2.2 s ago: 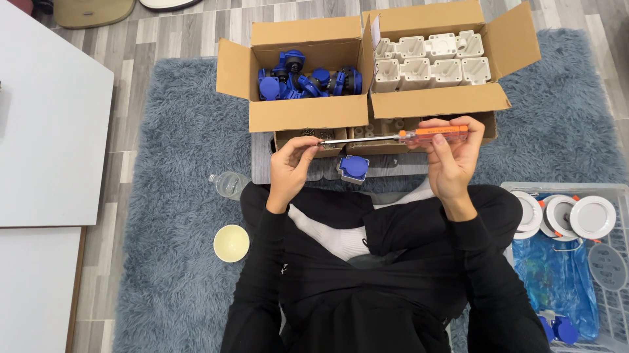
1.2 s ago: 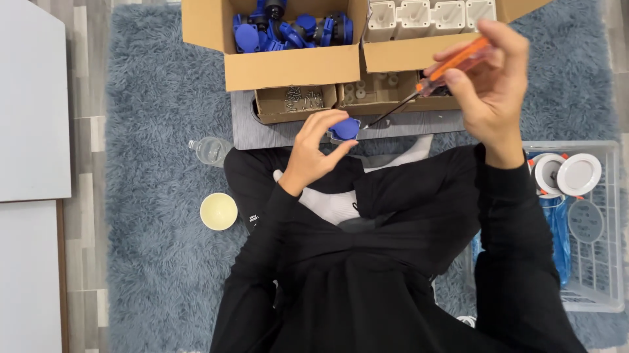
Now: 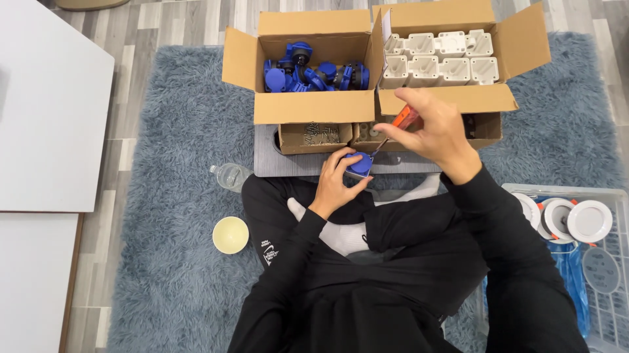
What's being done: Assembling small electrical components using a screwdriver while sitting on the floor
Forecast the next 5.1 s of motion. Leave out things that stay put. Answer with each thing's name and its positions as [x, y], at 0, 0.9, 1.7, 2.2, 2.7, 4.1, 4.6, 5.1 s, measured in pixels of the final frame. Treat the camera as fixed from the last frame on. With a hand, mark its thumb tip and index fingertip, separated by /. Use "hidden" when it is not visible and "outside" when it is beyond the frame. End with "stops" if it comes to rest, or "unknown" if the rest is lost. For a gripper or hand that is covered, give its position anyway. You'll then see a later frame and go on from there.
right hand: [379, 123]/[397, 90] [386, 128]/[381, 87] [389, 125]/[376, 89] [373, 119]/[382, 88] [395, 131]/[369, 93] [371, 125]/[379, 87] [379, 127]/[378, 91] [392, 132]/[375, 89]

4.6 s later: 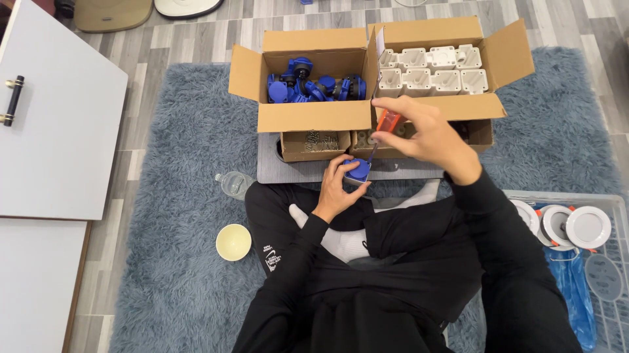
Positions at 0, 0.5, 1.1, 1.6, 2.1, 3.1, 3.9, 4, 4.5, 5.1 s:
orange-handled screwdriver: [385, 126] [387, 132] [391, 131] [386, 129] [395, 126] [390, 133] [380, 148] [384, 146] [385, 166] [375, 137]
blue-capped white socket: [357, 172] [356, 171] [356, 172] [355, 170] [360, 167] [356, 174] [353, 181] [353, 182] [353, 189] [354, 176]
left hand: [368, 183]/[359, 162] [368, 183]/[358, 162] [369, 183]/[358, 163] [367, 182]/[356, 161] [370, 179]/[359, 157] [367, 181]/[359, 161] [366, 186]/[357, 164] [367, 188]/[358, 166] [365, 195]/[355, 177] [366, 190]/[356, 171]
right hand: [376, 135]/[374, 101] [388, 138]/[370, 99] [366, 131]/[378, 101] [379, 139]/[373, 102] [379, 124]/[396, 89] [390, 140]/[390, 100] [387, 152]/[376, 109] [380, 150]/[376, 111] [382, 173]/[378, 140] [386, 139]/[399, 114]

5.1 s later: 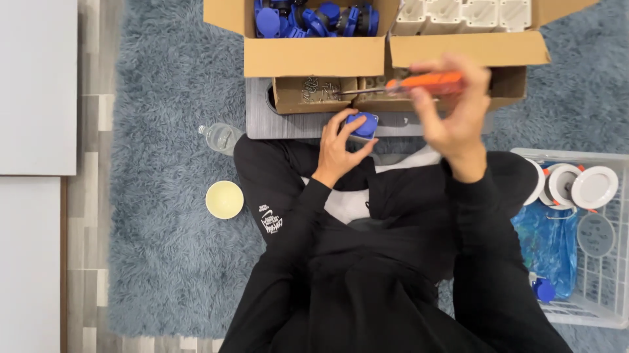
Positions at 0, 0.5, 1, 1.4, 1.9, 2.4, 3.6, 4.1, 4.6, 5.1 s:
orange-handled screwdriver: [403, 86] [379, 77] [433, 83] [430, 120] [431, 132] [427, 133] [361, 131] [325, 83] [352, 79] [369, 81]
blue-capped white socket: [362, 126] [367, 120] [372, 108] [372, 108] [372, 108] [372, 108] [372, 108] [366, 106] [366, 108] [368, 111]
small metal screw: hidden hidden [342, 66] [330, 112] [337, 128] [333, 129] hidden hidden hidden hidden
left hand: [374, 141]/[363, 118] [382, 134]/[373, 109] [380, 123]/[367, 96] [341, 113]/[335, 91] [335, 128]/[339, 120] [327, 130]/[328, 125] [364, 142]/[361, 122] [340, 92]/[298, 49] [374, 89]/[352, 47] [384, 94]/[378, 48]
right hand: [415, 88]/[446, 56] [376, 86]/[390, 69] [457, 90]/[491, 75] [465, 124]/[491, 109] [467, 136]/[489, 121] [461, 138]/[483, 122] [371, 136]/[385, 97] [358, 119]/[371, 97] [360, 122]/[372, 99] [360, 124]/[373, 102]

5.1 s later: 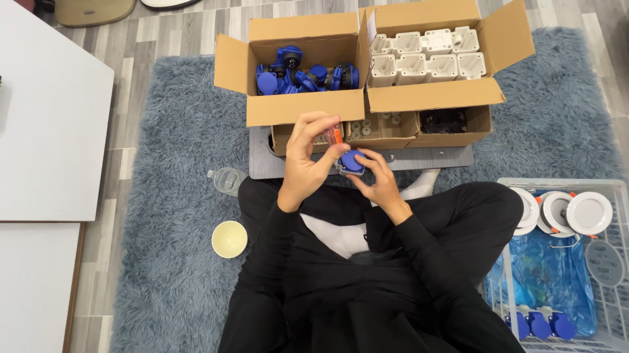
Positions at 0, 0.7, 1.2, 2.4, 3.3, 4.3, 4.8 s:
orange-handled screwdriver: [336, 137] [340, 140] [344, 143] [344, 147] [341, 150] stops
left hand: [349, 145]/[339, 115] [348, 144]/[349, 116] [347, 144]/[353, 121] [357, 156]/[351, 128] [355, 157]/[349, 129] [344, 157]/[350, 133] [351, 158]/[346, 131]

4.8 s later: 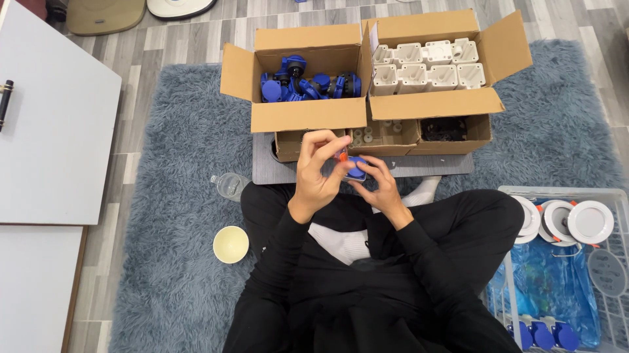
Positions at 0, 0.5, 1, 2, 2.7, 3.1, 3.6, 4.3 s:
orange-handled screwdriver: [342, 155] [343, 153] [345, 151] [353, 157] [346, 140] [300, 128] [301, 129] [267, 176]
left hand: [354, 162]/[350, 136] [352, 156]/[351, 132] [345, 152]/[353, 132] [349, 155]/[364, 149] [358, 153]/[354, 123] [310, 134]/[288, 119] [310, 134]/[292, 123] [267, 186]/[212, 190]

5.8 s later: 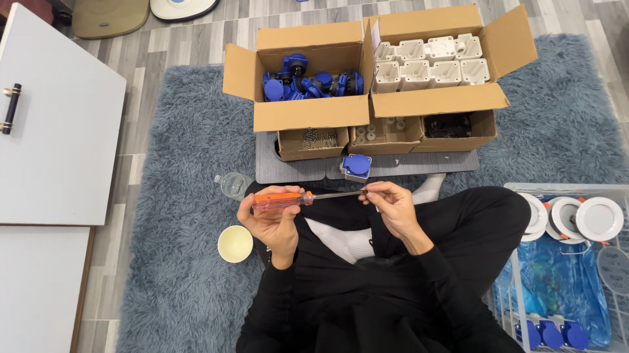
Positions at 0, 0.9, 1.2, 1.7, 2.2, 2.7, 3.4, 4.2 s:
orange-handled screwdriver: [300, 199] [288, 197] [288, 194] [293, 174] [302, 155] [317, 153] [343, 155] [344, 155]
small metal screw: [364, 192] [338, 201] [337, 200] [341, 185] [342, 170] hidden hidden hidden
left hand: [298, 205]/[250, 192] [289, 199]/[242, 183] [292, 197]/[246, 178] [302, 176]/[260, 155] [313, 158]/[274, 134] [332, 157]/[298, 131] [342, 156]/[348, 134] [358, 163]/[351, 135]
right hand: [369, 193]/[368, 187] [367, 180]/[348, 165] [357, 187]/[352, 163] [345, 179]/[357, 156] stops

